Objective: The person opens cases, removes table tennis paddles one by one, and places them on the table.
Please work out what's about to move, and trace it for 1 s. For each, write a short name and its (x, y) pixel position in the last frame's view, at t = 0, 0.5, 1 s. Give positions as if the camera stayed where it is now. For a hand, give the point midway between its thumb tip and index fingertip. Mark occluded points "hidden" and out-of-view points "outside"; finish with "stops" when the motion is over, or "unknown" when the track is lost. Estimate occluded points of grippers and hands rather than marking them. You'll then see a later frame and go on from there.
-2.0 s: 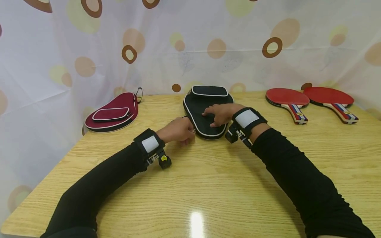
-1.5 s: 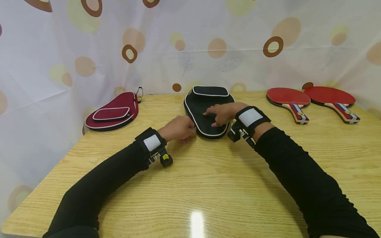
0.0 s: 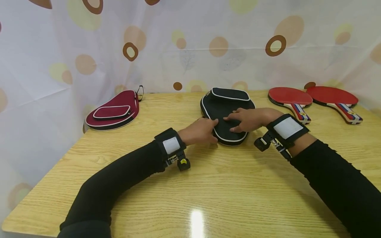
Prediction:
right hand: (230, 125) (245, 112) (247, 98)

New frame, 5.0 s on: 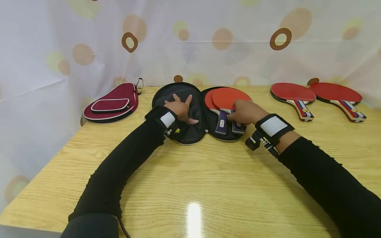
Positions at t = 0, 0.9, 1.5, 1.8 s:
red paddle with purple handle: (233, 103) (235, 98) (261, 90) (280, 89)
right hand: (233, 116) (237, 108) (264, 100) (280, 101)

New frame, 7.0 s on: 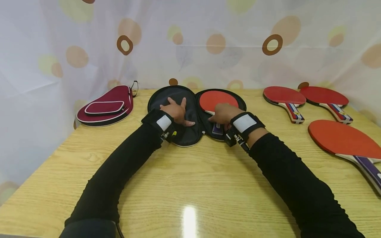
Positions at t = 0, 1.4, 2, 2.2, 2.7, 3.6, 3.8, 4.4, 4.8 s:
red paddle with purple handle: (218, 106) (238, 94) (274, 98) (280, 103) (280, 123) (279, 134) stops
right hand: (216, 122) (239, 108) (271, 111) (277, 116) (279, 136) (277, 145) stops

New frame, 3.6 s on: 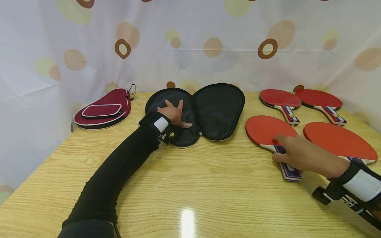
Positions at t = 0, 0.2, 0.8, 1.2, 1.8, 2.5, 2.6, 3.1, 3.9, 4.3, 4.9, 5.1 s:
black paddle case with white trim: hidden hidden hidden hidden (195, 115) (195, 115) (195, 114) (196, 115) (198, 114) (202, 112) (206, 111) (207, 110)
red paddle with purple handle: (274, 137) (274, 136) (274, 136) (272, 135) (271, 135) (272, 136) (263, 136) stops
right hand: (273, 147) (272, 147) (272, 147) (271, 145) (272, 145) (271, 147) (272, 141) (246, 113) (226, 125) (220, 125) (230, 125) (227, 126)

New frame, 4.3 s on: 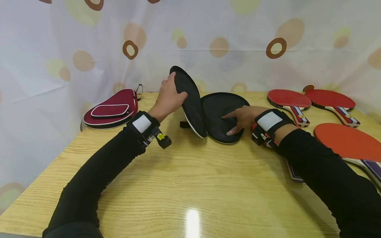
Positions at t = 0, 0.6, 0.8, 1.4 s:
black paddle case with white trim: (208, 112) (213, 111) (214, 110) (219, 108)
left hand: (184, 84) (205, 87) (210, 90) (222, 101)
right hand: (227, 125) (237, 126) (234, 126) (238, 118)

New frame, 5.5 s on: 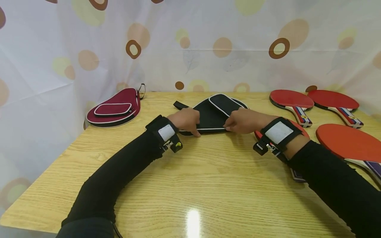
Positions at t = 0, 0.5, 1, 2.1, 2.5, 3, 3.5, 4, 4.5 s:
left hand: (204, 129) (200, 128) (199, 128) (191, 124) (190, 123) (189, 121) (189, 120) (187, 121) (193, 127)
right hand: (228, 129) (233, 114) unknown

